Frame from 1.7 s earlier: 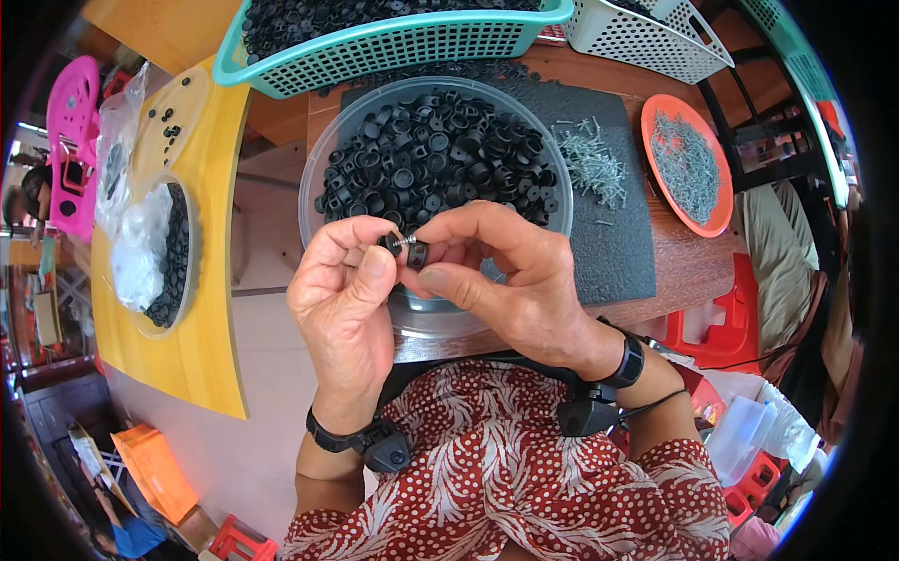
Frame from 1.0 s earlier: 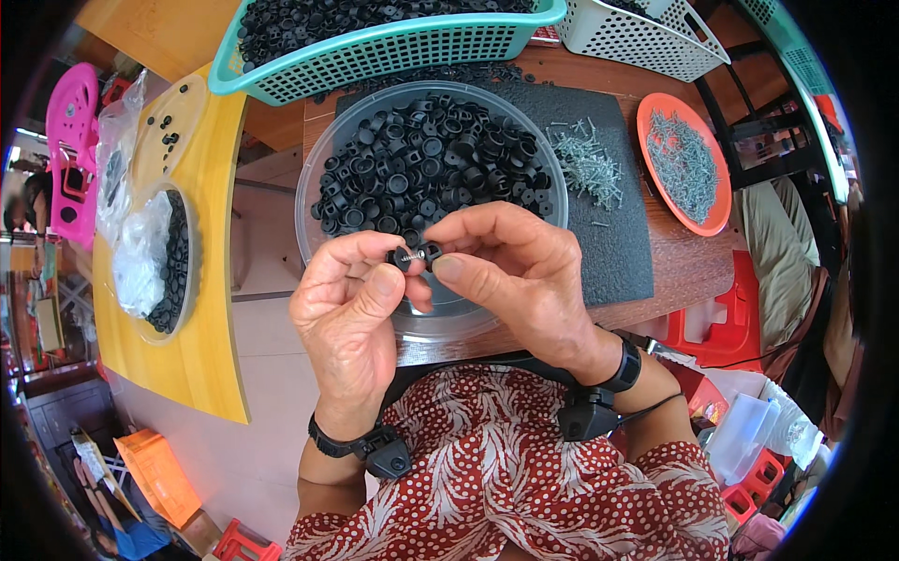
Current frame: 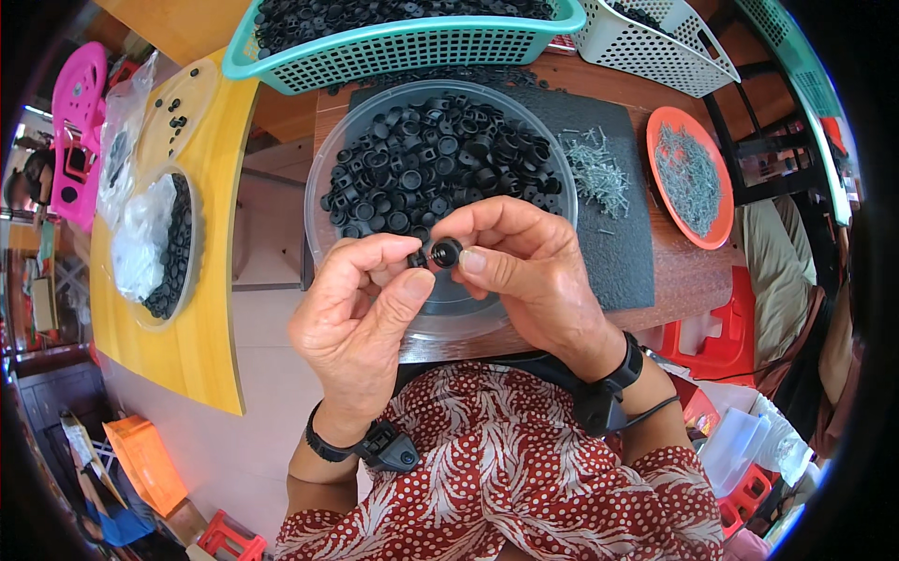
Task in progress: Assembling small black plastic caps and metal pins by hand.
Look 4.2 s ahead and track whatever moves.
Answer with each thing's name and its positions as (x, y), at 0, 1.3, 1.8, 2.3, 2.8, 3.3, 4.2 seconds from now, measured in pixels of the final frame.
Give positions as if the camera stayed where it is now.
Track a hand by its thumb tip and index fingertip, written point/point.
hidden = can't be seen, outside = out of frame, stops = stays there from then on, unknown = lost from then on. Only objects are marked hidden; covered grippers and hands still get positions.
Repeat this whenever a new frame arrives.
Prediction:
left hand: (423, 277)/(406, 244) (438, 271)/(417, 250) (438, 276)/(418, 252) (435, 275)/(419, 254) (438, 277)/(419, 254) (440, 286)/(416, 250) (440, 287)/(416, 255)

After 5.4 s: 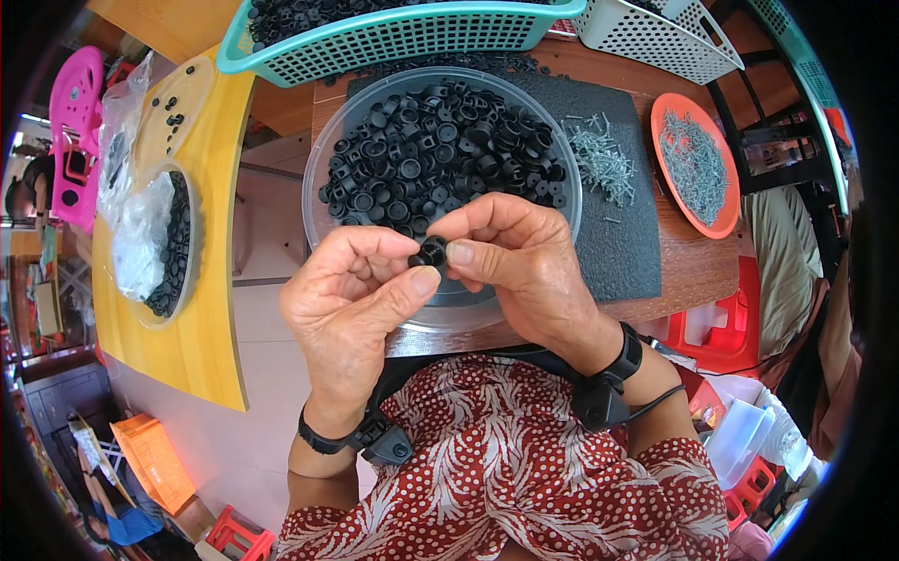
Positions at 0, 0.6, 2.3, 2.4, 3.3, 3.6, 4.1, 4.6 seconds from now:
small black plastic plunger cap: (417, 261) (393, 253) (423, 270) (423, 270) (431, 271) (436, 284) (440, 277) hidden
round black plastic housing cap: (433, 251) (413, 246) (432, 263) (432, 263) (436, 262) (439, 276) (442, 270) hidden
left hand: (431, 274)/(408, 245) (402, 268)/(377, 244) (434, 288)/(418, 242) (434, 288)/(418, 244) (455, 286)/(414, 260) (460, 300)/(414, 272) (460, 285)/(426, 263) (425, 269)/(405, 216)
right hand: (454, 253)/(440, 230) (433, 246)/(421, 224) (445, 265)/(441, 251) (444, 265)/(441, 252) (448, 259)/(449, 249) (454, 268)/(454, 262) (460, 265)/(456, 262) (552, 117)/(551, 118)

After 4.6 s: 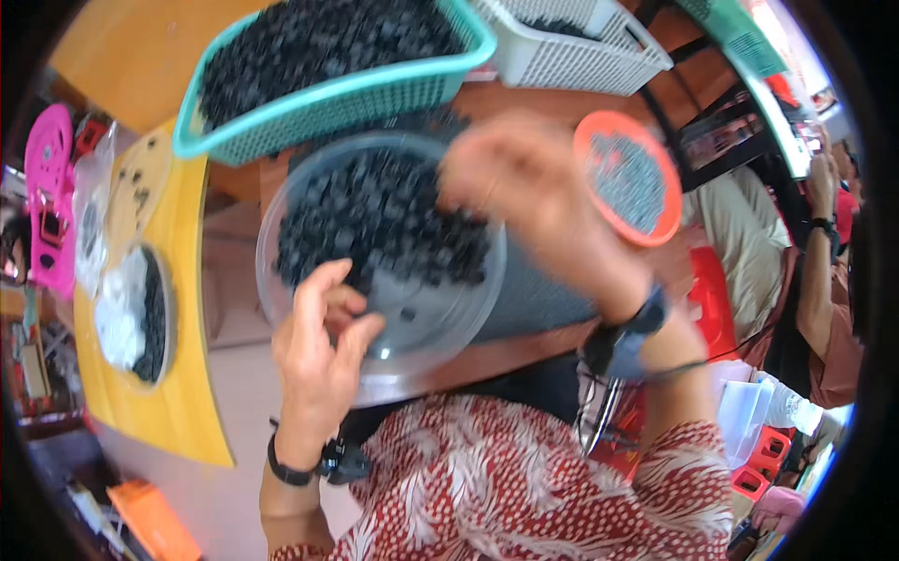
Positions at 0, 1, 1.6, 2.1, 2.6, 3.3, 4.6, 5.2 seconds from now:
small black plastic plunger cap: hidden (398, 310) (380, 322) (386, 317) (388, 319) (379, 320) (353, 301) (360, 307)
small metal spring pin: hidden hidden hidden (398, 312) (401, 315) hidden (368, 296) (376, 301)
left hand: (371, 323)/(347, 278) (401, 321)/(388, 305) (371, 333)/(376, 302) (377, 325)/(378, 301) (375, 327)/(379, 303) (379, 332)/(376, 310) (349, 308)/(342, 288) (360, 314)/(349, 291)
right hand: (458, 174)/(461, 173) (548, 257)/(544, 247) (535, 257)/(527, 244) (418, 318)/(415, 303) (419, 321)/(418, 306) (399, 327)/(405, 312) (403, 292)/(386, 266) (399, 298)/(378, 272)

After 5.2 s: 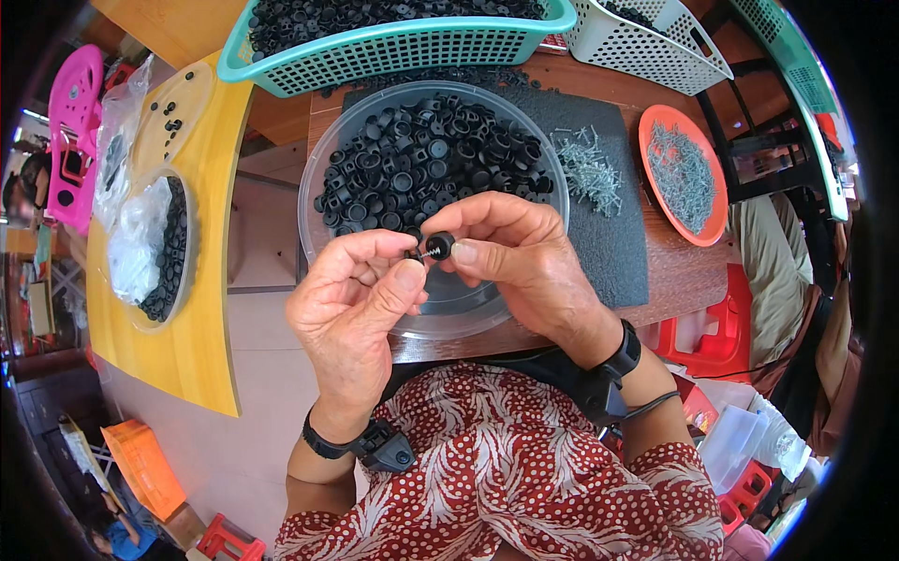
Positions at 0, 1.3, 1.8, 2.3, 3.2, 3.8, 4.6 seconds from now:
left hand: (415, 264)/(402, 238) (423, 261)/(407, 238) (420, 267)/(404, 250) (418, 271)/(401, 246) (424, 264)/(404, 226) (433, 273)/(414, 230) (436, 273)/(417, 236)
right hand: (455, 253)/(436, 222) (445, 241)/(423, 233) (445, 252)/(420, 236) (443, 253)/(427, 234) (445, 245)/(435, 225) (446, 256)/(443, 238) (447, 260)/(440, 242)

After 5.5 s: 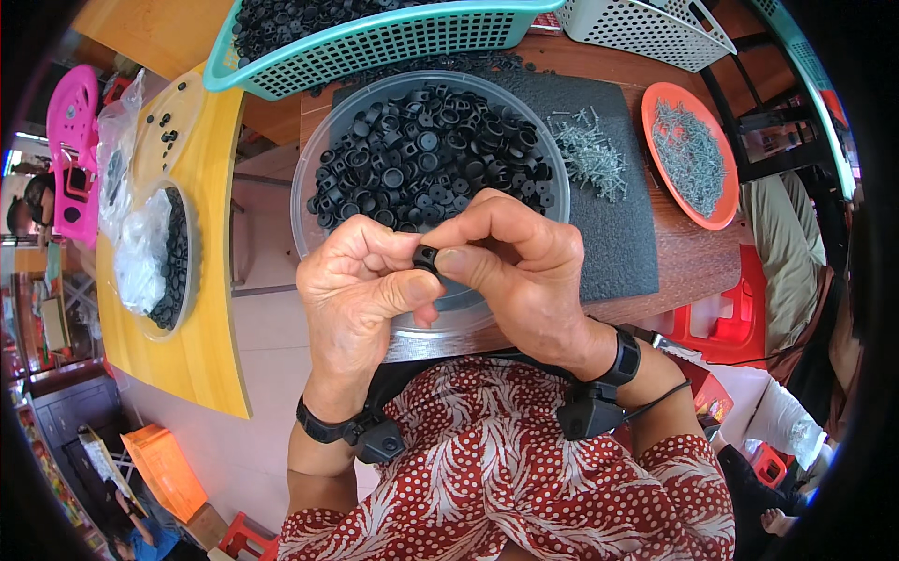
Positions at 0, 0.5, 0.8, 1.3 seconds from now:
small black plastic plunger cap: (423, 262) (425, 287) (428, 278) hidden
round black plastic housing cap: (427, 255) (429, 279) (432, 271) (450, 249)
left hand: (438, 271)/(413, 248) (438, 307)/(405, 270) (444, 304)/(400, 272) (452, 259)/(444, 238)
right hand: (445, 260)/(440, 246) (446, 274)/(442, 267) (450, 275)/(444, 261) (464, 256)/(456, 221)

